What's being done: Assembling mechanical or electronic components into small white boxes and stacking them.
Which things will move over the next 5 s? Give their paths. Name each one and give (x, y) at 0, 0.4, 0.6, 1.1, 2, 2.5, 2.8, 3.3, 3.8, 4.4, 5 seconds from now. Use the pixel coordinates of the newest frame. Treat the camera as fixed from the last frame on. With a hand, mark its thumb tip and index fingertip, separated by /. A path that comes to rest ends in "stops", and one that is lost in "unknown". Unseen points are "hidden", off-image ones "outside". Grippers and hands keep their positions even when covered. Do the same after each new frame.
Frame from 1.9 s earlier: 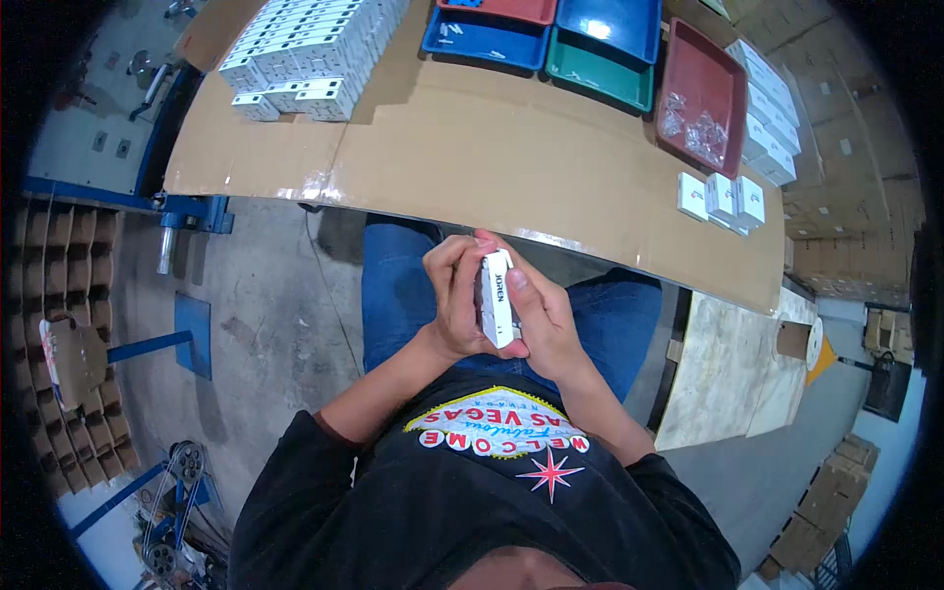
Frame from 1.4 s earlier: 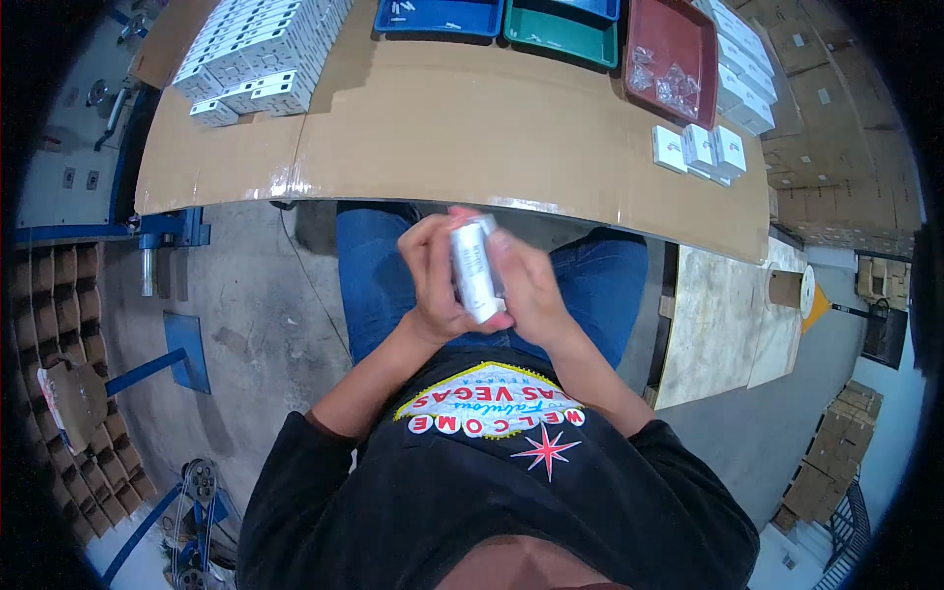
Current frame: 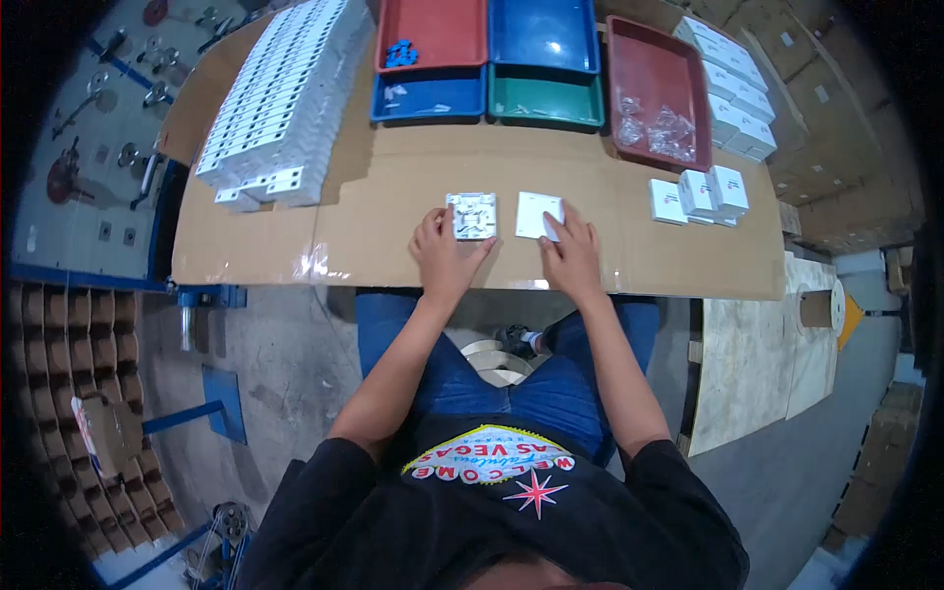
small clear plastic bag: hidden hidden hidden (648, 146) (644, 138) (643, 145) (548, 204) (549, 213) (536, 230) (520, 210) (478, 235)
left hand: (487, 244)/(446, 207) (491, 249)/(441, 202) (488, 249)/(440, 202) (483, 251)/(438, 207) (474, 248)/(434, 211) (475, 244)/(456, 217) (538, 196)/(537, 186) (545, 218)/(534, 205) (535, 237)/(526, 201) (520, 231)/(518, 193) (495, 247)/(487, 216)
right hand: (541, 242)/(547, 217) (596, 200)/(602, 181) (672, 150)/(668, 139) (656, 148)/(651, 139) (650, 139)/(652, 135) (642, 143)/(640, 142) (571, 206)/(565, 195) (556, 206)/(559, 201) (546, 231)/(544, 220) (537, 192)/(531, 193) (556, 131)/(557, 129)

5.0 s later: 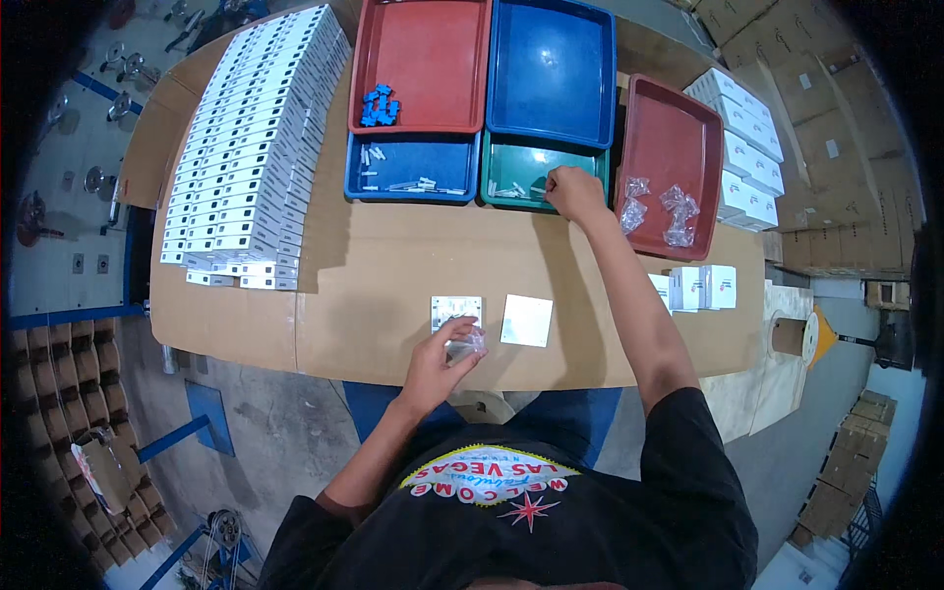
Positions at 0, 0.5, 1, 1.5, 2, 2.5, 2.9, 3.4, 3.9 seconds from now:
small clear plastic bag: (466, 341) (462, 327) (449, 332) (460, 328) (455, 335) (469, 339) (449, 340) (419, 342) (434, 319)
left hand: (482, 354)/(475, 319) (477, 337)/(471, 308) (466, 333)/(454, 305) (480, 337)/(461, 299) (476, 343)/(456, 309) (492, 346)/(475, 311) (469, 350)/(451, 319) (433, 351)/(414, 323) (446, 329)/(423, 297)
right hand: (553, 195)/(554, 192) (553, 190)/(551, 187) (550, 191)/(549, 190) (552, 185)/(550, 180) (531, 231)/(528, 222) (490, 331)/(490, 325) (454, 197)/(453, 191) (442, 171)/(436, 164) (450, 304)/(452, 291)

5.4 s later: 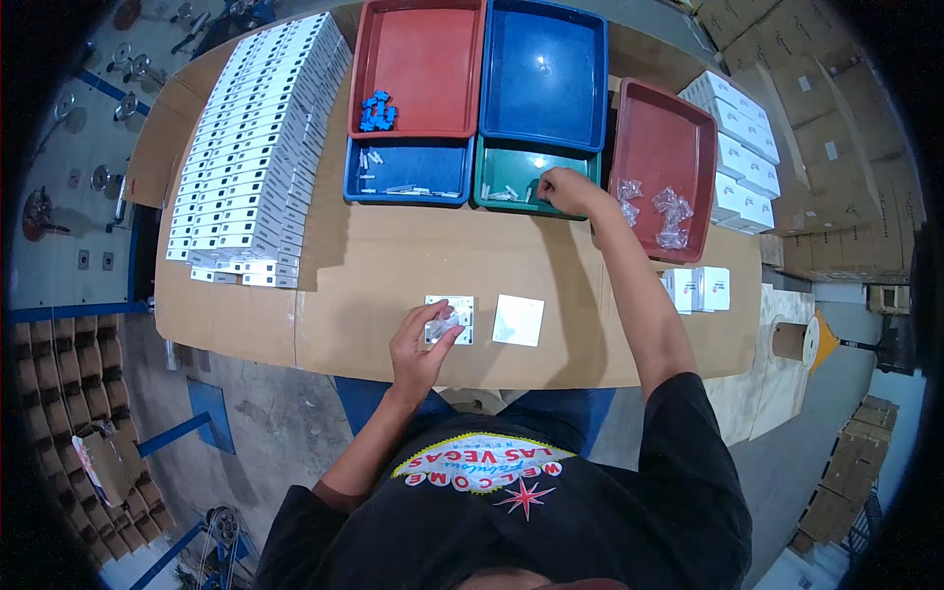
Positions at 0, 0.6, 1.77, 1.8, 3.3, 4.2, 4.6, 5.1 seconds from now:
small clear plastic bag: (443, 324) (452, 322) (433, 343) (433, 341) (442, 346) (439, 337) (430, 324) (422, 316)
small white wall plug: hidden hidden hidden hidden hidden hidden (511, 183) (528, 194)
left hand: (457, 330)/(445, 303) (471, 329)/(452, 300) (448, 349)/(436, 325) (446, 348)/(435, 325) (429, 335)/(440, 320) (433, 333)/(445, 326) (421, 314)/(441, 312) (417, 309)/(439, 300)
right hand: (547, 197)/(544, 195) (490, 300)/(485, 293) (534, 191)/(534, 187) (529, 190)/(530, 186) (461, 340)/(455, 335) (535, 190)/(529, 180) (517, 189)/(511, 184) (513, 204)/(510, 198)

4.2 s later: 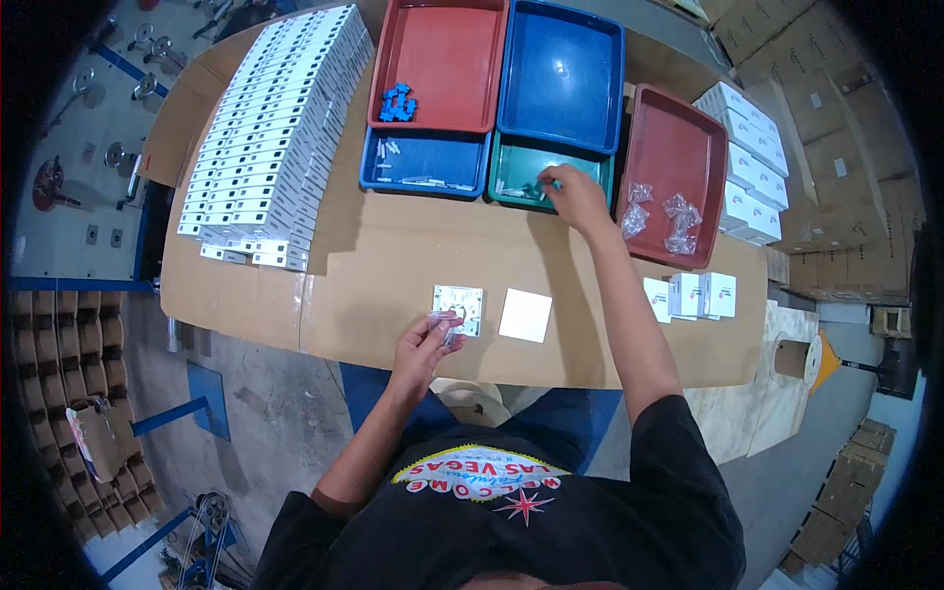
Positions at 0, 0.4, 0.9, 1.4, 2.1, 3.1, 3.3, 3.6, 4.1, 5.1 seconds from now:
small clear plastic bag: (445, 327) (437, 313) (428, 305) (453, 323) (458, 371) (453, 340) (457, 340) (455, 346) (464, 384) (462, 314)
small white wall plug: hidden (525, 181) (542, 191) (468, 312) hidden hidden hidden hidden hidden hidden
left hand: (441, 323)/(452, 317) (429, 303)/(450, 302) (427, 296)/(448, 289) (460, 316)/(468, 298) (453, 336)/(479, 337) (447, 324)/(457, 312) (452, 325)/(461, 316) (454, 328)/(456, 318) (466, 371)/(464, 356) (453, 310)/(452, 301)
right hand: (549, 188)/(543, 179) (531, 187)/(525, 182) (527, 200)/(524, 193) (488, 311)/(486, 302) (482, 350)/(484, 341) (477, 332)/(475, 322) (481, 331)/(480, 327) (476, 333)/(478, 330) (480, 369)/(473, 366) (478, 307)/(477, 301)

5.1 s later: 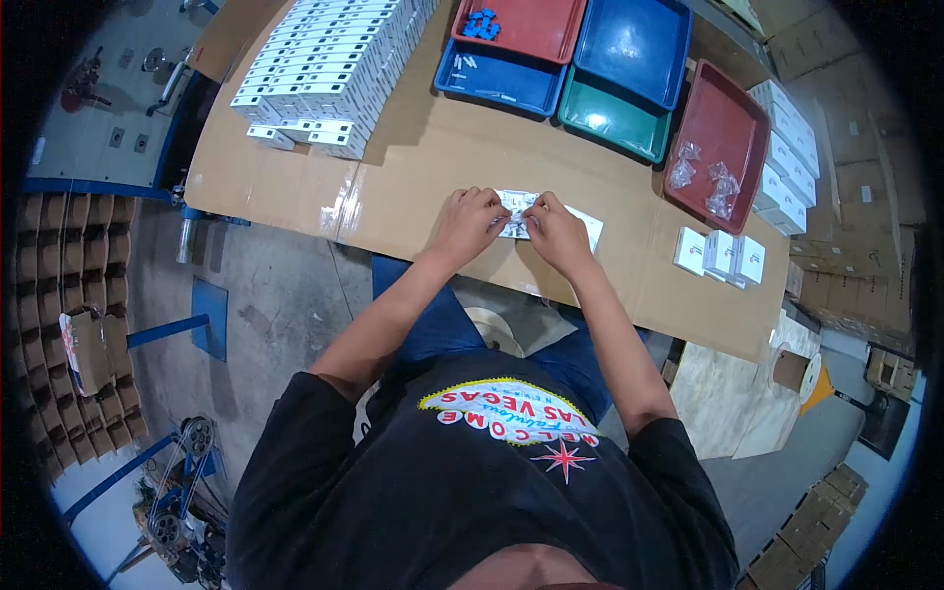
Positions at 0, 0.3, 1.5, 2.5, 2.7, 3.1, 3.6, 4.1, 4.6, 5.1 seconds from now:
small blue plastic connector: hidden hidden hidden hidden (501, 18) (497, 74) (531, 167) (505, 204) stops
left hand: (504, 221)/(505, 212) (505, 223)/(506, 212) (512, 243)/(496, 187) (519, 247)/(492, 194) (522, 248)/(496, 196) (519, 248)/(493, 193) (520, 246)/(494, 189) (521, 247)/(492, 191) (521, 246)/(495, 191) (502, 236)/(491, 191)
right hand: (528, 223)/(527, 219) (529, 222)/(530, 221) (589, 241)/(613, 231) (502, 23)/(490, 10) (506, 23)/(495, 8) (509, 79)/(486, 65) (531, 183)/(527, 158) (509, 212)/(507, 192) (510, 212)/(507, 194) (498, 230)/(503, 201)

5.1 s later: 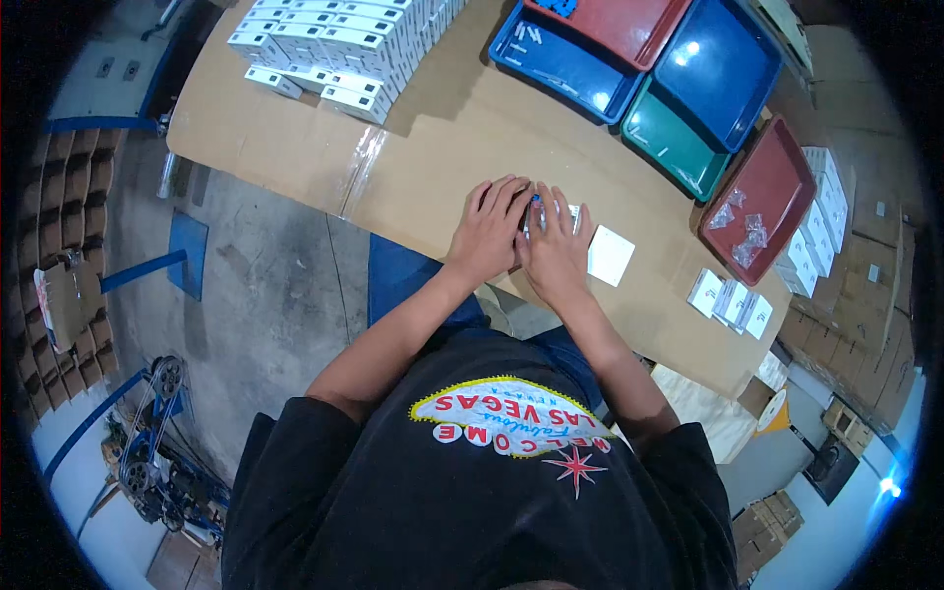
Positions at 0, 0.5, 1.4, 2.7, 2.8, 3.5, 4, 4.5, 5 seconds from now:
white square box base: (546, 226) (517, 202) (551, 288) (557, 300) (557, 300) (558, 298) (581, 297) (597, 321) (613, 356)
white square box lid: (608, 255) (597, 249) (650, 327) (577, 314) (575, 313) (575, 308) (584, 308) (596, 342) (614, 371)
small clear plastic bag: hidden (519, 207) (554, 300) hidden hidden hidden hidden hidden hidden
small blue plastic connector: (535, 202) (493, 181) (535, 253) hidden hidden hidden hidden hidden hidden
left hand: (527, 237)/(526, 189) (528, 233)/(499, 170) (558, 287)/(557, 261) (547, 270)/(579, 270) (545, 271)/(577, 269) (547, 268)/(576, 262) (563, 300)/(571, 270) (568, 342)/(579, 306) (576, 373)/(603, 339)
right hand: (525, 233)/(537, 203) (594, 263)/(620, 259) (679, 312)/(654, 268) (546, 340)/(585, 270) (546, 340)/(584, 270) (546, 338)/(584, 261) (577, 330)/(642, 266) (592, 347)/(607, 320) (614, 376)/(635, 326)

